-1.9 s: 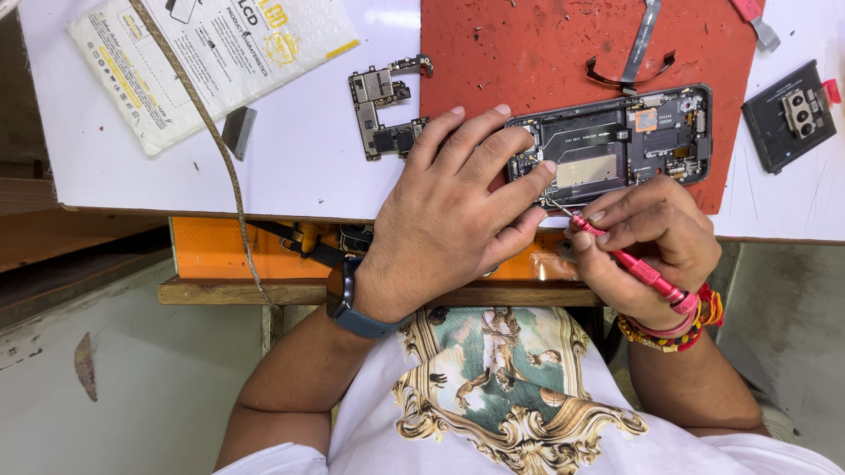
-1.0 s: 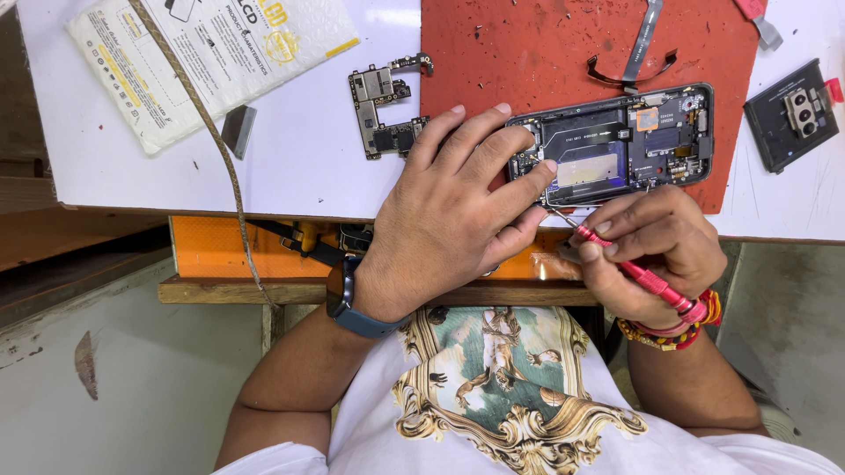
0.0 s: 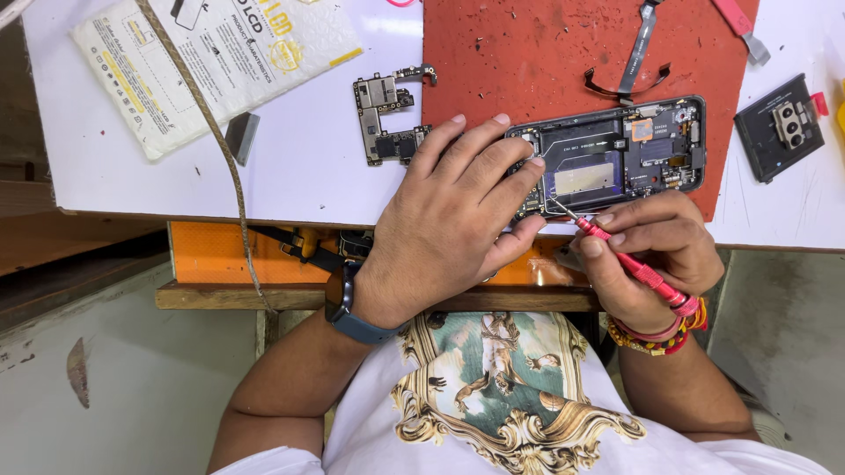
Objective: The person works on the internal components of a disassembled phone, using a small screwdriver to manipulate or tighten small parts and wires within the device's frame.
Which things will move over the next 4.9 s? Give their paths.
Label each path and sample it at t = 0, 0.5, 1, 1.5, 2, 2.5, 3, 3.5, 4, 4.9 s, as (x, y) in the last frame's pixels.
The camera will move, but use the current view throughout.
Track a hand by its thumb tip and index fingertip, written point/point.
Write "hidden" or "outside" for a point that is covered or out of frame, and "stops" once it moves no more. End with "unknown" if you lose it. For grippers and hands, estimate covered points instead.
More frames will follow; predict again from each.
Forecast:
pink precision screwdriver: (634, 267) (638, 271) (652, 251) (702, 242) outside (652, 238) (589, 260) (597, 258) (612, 266) (577, 306)
black phone speaker module: hidden hidden hidden hidden hidden (454, 180) (454, 180) (454, 180) (454, 175) (485, 228)
left hand: (537, 221)/(534, 162) (540, 219)/(549, 138) (550, 222)/(537, 183) (546, 225)/(537, 183) (545, 227)/(543, 186) (432, 202)/(442, 171) (495, 188)/(521, 150) (417, 166)/(415, 127) (473, 221)/(482, 184) (448, 249)/(437, 235)
right hand: (585, 234)/(624, 241) (601, 242)/(629, 244) (621, 244)/(677, 221) (721, 233)/(704, 219) (796, 169)/(814, 163) (617, 230)/(630, 218) (564, 253)/(571, 236) (567, 256)/(577, 238) (575, 258)/(587, 244) (538, 296)/(548, 281)

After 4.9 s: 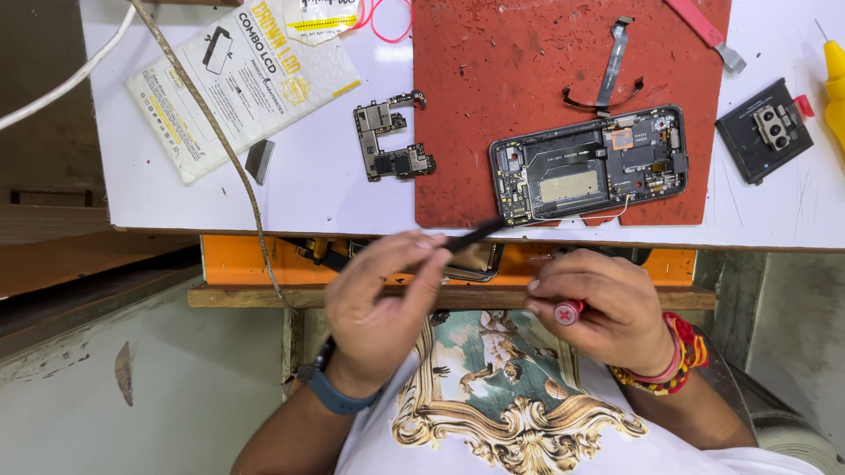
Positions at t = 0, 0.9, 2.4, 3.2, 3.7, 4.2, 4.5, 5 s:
pink precision screwdriver: (569, 311) (630, 235) (651, 244) (622, 292) (591, 243) (537, 232) stops
black phone speaker module: (471, 237) (411, 189) (423, 209) (505, 266) (549, 189) (510, 178) stops
left hand: (442, 259)/(430, 245) (438, 200)/(447, 169) (468, 247)/(473, 198) (458, 256)/(477, 219) (496, 222)/(491, 187) (487, 218)/(492, 197) (485, 222)/(492, 197) (489, 227)/(498, 197)
right hand: (532, 303)/(540, 288) (576, 231)/(612, 223) (610, 231)/(639, 232) (585, 271)/(560, 249) (561, 216)/(559, 189) (528, 231)/(516, 181) (519, 236)/(514, 179) (511, 233)/(513, 184)

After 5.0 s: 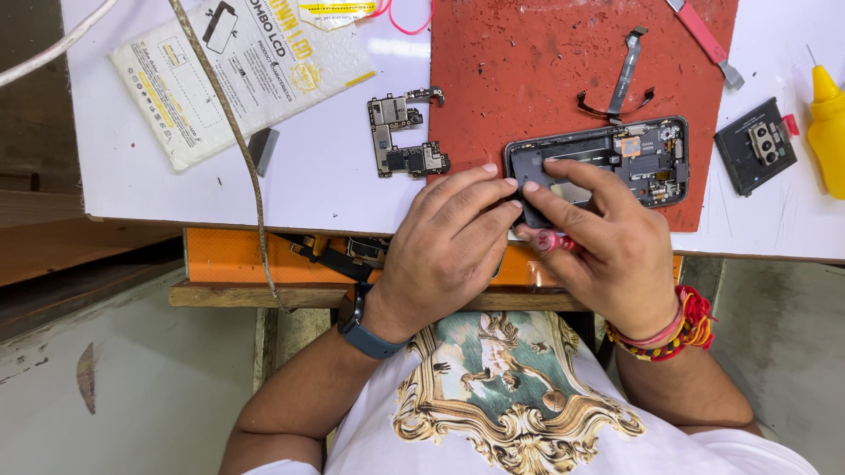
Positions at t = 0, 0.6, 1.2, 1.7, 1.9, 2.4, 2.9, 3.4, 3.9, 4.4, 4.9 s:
pink precision screwdriver: (552, 241) (541, 235) (541, 236) (537, 246) (536, 246) (534, 249) (531, 251) (533, 251) (545, 252) (554, 234) (558, 248)
left hand: (504, 231)/(518, 201) (503, 225)/(517, 190) (499, 214)/(506, 183) (500, 217)/(505, 187) (499, 215)/(504, 188) (499, 212)/(506, 185) (495, 212)/(512, 167) (490, 212)/(512, 159) (495, 213)/(511, 158) (509, 213)/(512, 159) (522, 219)/(525, 162)
right hand: (524, 238)/(531, 189) (534, 241)/(526, 190) (533, 240)/(518, 191) (543, 246)/(518, 191) (546, 242)/(520, 189) (552, 236)/(521, 188) (544, 236)/(518, 187) (539, 246)/(517, 190) (541, 253)/(519, 194) (554, 230)/(532, 208) (540, 242)/(542, 211)

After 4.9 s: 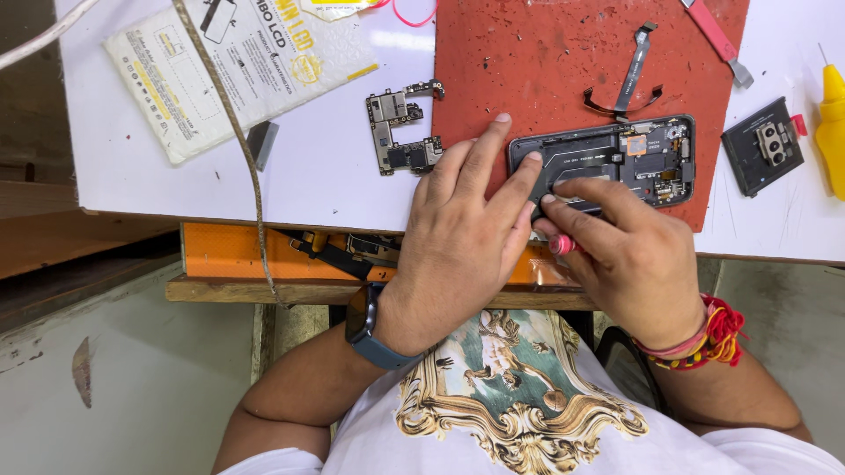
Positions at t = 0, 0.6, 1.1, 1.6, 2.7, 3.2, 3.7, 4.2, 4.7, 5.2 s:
pink precision screwdriver: (564, 244) (559, 254) (601, 282) (622, 280) (600, 258) (642, 249) (681, 255) (654, 253) stops
left hand: (528, 215)/(532, 156) (530, 222)/(532, 155) (533, 218)/(530, 156) (534, 217)/(531, 153) (549, 216)/(528, 152) (551, 216)/(530, 150) (541, 218)/(530, 152) stops
right hand: (546, 239)/(548, 207) (551, 251)/(549, 209) (578, 243)/(584, 230) (590, 238)/(604, 224) (584, 233)/(583, 208) (624, 220)/(632, 204) (725, 254)/(671, 254) (607, 237)/(633, 242) stops

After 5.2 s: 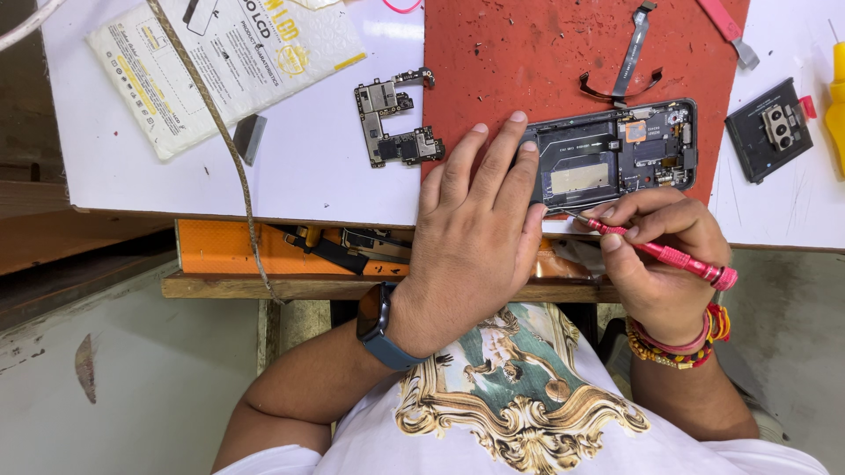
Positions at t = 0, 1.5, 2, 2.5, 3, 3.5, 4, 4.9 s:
pink precision screwdriver: (656, 249) (643, 259) (646, 259) (648, 259) (647, 265) (656, 267) (665, 262) (694, 264)
right hand: (609, 232)/(636, 238) (593, 240)/(625, 241) (597, 238)/(626, 244) (600, 237)/(628, 246) (601, 237)/(631, 245) (612, 235)/(639, 251) (624, 231)/(654, 243) (655, 230)/(682, 244)

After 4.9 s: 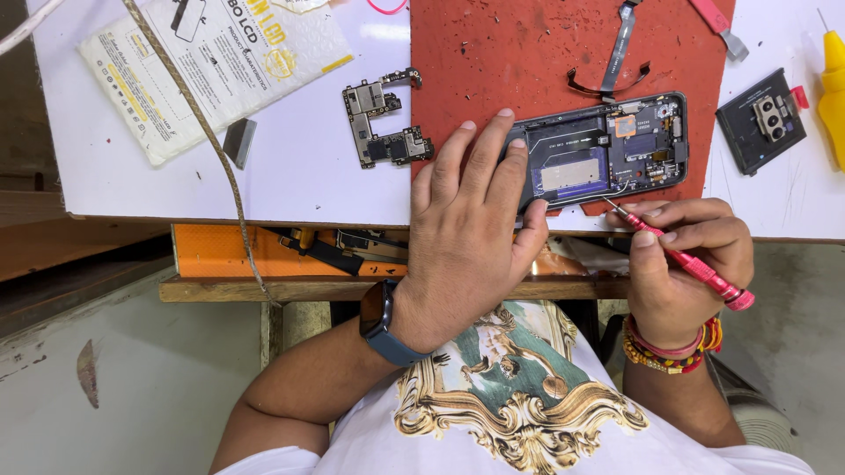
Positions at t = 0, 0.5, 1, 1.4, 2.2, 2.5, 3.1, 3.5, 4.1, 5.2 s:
pink precision screwdriver: (684, 259) (640, 297) (638, 261) (664, 252) (586, 246) (594, 236) (599, 243) (550, 253) (538, 257) (544, 251)
left hand: (537, 209)/(516, 144) (537, 210)/(516, 146) (538, 211)/(518, 145) (537, 208)/(516, 144) (526, 212)/(515, 143) (527, 212)/(515, 142) (514, 205)/(517, 143) (509, 201)/(522, 144) (522, 205)/(522, 149) (516, 226)/(520, 162)
right hand: (645, 225)/(672, 238) (633, 260)/(627, 223) (625, 249)/(617, 191) (637, 231)/(636, 202) (567, 225)/(573, 206) (576, 219)/(582, 203) (578, 223)/(580, 200) (548, 247)/(534, 208) (535, 257)/(530, 218) (539, 244)/(533, 208)

